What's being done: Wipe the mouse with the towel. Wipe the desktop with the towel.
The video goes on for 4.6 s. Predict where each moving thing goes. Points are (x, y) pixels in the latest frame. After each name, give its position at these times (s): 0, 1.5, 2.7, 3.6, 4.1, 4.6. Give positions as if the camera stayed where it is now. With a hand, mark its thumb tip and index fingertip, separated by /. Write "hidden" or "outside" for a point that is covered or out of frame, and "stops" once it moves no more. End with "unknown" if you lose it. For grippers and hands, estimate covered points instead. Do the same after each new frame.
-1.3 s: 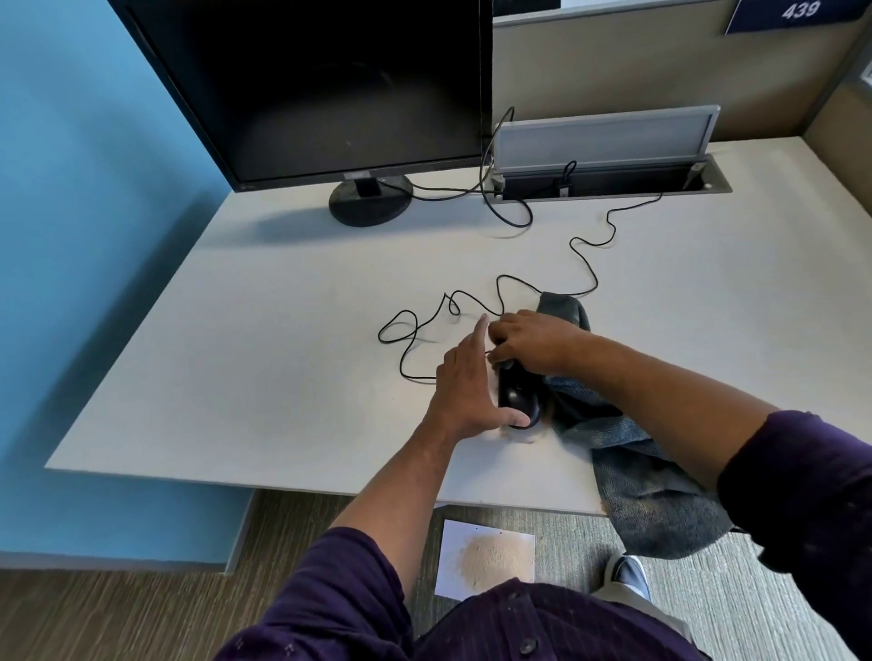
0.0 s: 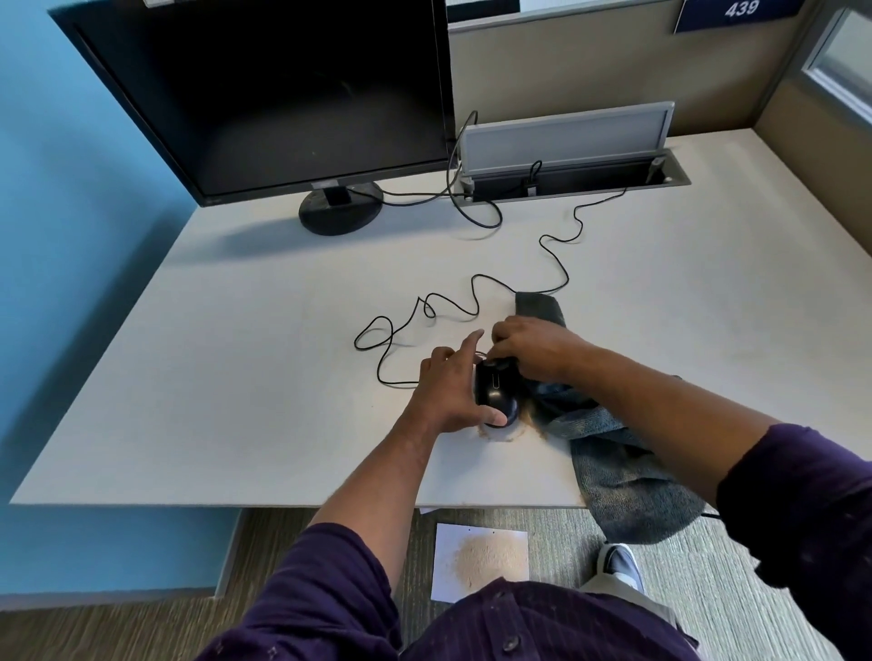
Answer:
black wired mouse: (499, 393) (500, 388) (448, 374) (436, 393) (420, 396) (413, 387)
dark gray towel: (599, 436) (616, 421) (568, 369) (553, 403) (527, 449) (524, 424)
left hand: (504, 422)/(479, 332) (496, 425)/(508, 341) (460, 407)/(449, 325) (451, 430)/(436, 347) (435, 431)/(425, 350) (432, 419)/(410, 342)
right hand: (520, 356)/(497, 357) (585, 379)/(535, 342) (489, 373)/(472, 335) (475, 446)/(463, 409) (445, 502)/(427, 462) (452, 461)/(424, 430)

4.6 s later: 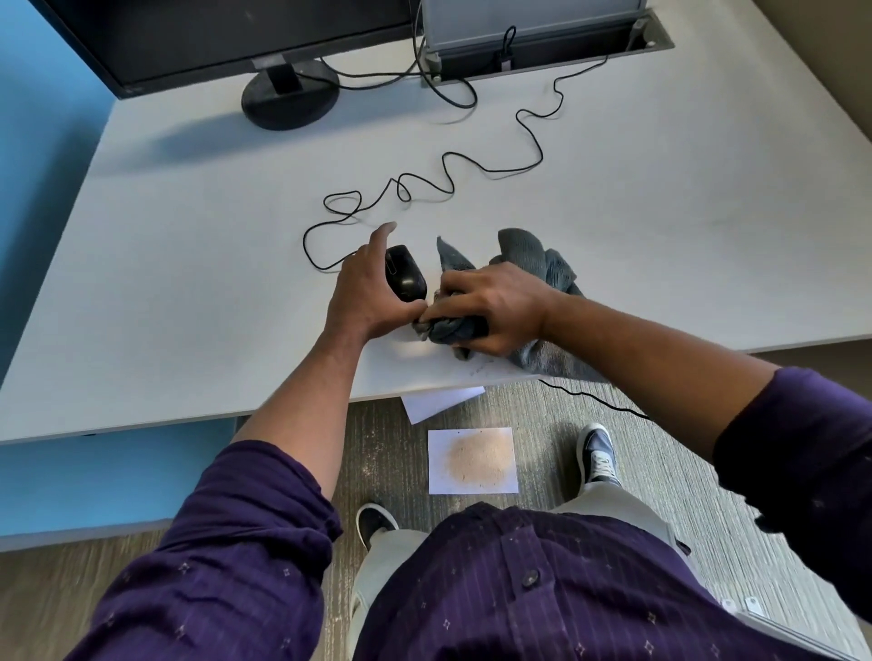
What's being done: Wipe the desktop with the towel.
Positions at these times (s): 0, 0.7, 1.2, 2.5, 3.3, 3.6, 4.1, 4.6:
black wired mouse: (405, 274) (443, 293) (433, 281) (409, 300) (418, 283) (422, 295) (412, 268) (474, 263)
dark gray towel: (525, 293) (602, 284) (575, 318) (536, 292) (500, 332) (568, 256) (513, 334) (614, 248)
left hand: (429, 304)/(396, 227) (453, 327)/(443, 253) (445, 313)/(434, 241) (422, 333)/(406, 260) (434, 314)/(417, 244) (435, 329)/(423, 257) (430, 298)/(404, 233) (488, 295)/(475, 227)
right hand: (455, 338)/(424, 312) (538, 262)/(538, 220) (502, 321)/(496, 285) (482, 270)/(474, 231) (468, 410)/(434, 392) (516, 241)/(510, 208) (455, 394)/(437, 369) (586, 208)/(591, 186)

